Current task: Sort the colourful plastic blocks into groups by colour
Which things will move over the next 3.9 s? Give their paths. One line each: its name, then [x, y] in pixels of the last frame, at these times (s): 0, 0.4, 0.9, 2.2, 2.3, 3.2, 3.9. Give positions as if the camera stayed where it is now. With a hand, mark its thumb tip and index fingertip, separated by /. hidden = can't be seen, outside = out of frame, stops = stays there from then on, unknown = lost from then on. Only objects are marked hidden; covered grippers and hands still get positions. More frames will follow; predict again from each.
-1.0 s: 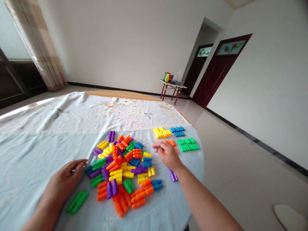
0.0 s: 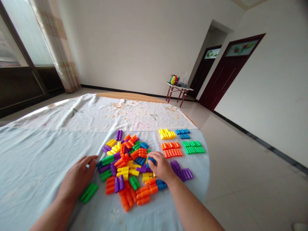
orange plastic block: [142, 153] [142, 152] [145, 151] [171, 151] [171, 152] [176, 152] [178, 152]
right hand: [150, 162]/[146, 156] [146, 156]/[142, 147] [143, 157]/[144, 147] [167, 154]/[172, 150] [166, 155]/[171, 151] [173, 154]/[172, 148] [152, 168]/[151, 157]

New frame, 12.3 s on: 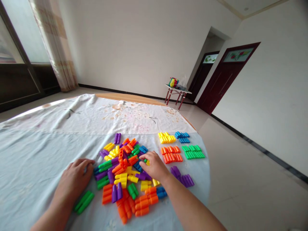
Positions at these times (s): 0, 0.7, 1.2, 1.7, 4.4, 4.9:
blue plastic block: [139, 166] [142, 163] [150, 170] [149, 171] hidden [190, 138]
right hand: [141, 162]/[139, 159] [140, 167]/[140, 159] [151, 177]/[148, 172] [151, 176]/[146, 172] unknown

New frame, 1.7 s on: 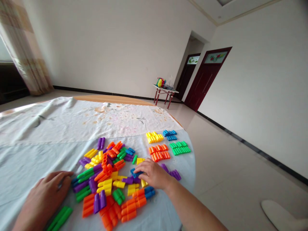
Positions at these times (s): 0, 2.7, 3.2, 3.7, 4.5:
blue plastic block: [136, 173] hidden [177, 135] stops

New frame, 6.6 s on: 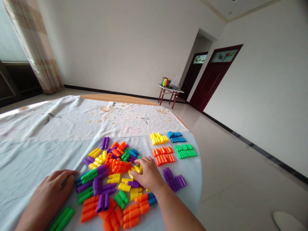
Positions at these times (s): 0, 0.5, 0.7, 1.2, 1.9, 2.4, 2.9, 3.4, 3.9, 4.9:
yellow plastic block: [136, 170] [134, 172] [134, 172] [132, 171] [161, 139] [159, 138] [160, 140] [165, 139] stops
orange plastic block: [121, 167] [121, 167] [121, 167] [121, 167] [121, 167] [121, 167] [121, 167] [121, 167] [122, 168] [159, 150]
right hand: [132, 173]/[134, 163] [143, 168]/[139, 162] [149, 168]/[139, 162] [136, 175]/[129, 171] [160, 141]/[156, 137] [160, 140]/[156, 139] [160, 140]/[156, 138] [126, 172]/[122, 164] [123, 173]/[122, 163] [158, 150]/[157, 147]

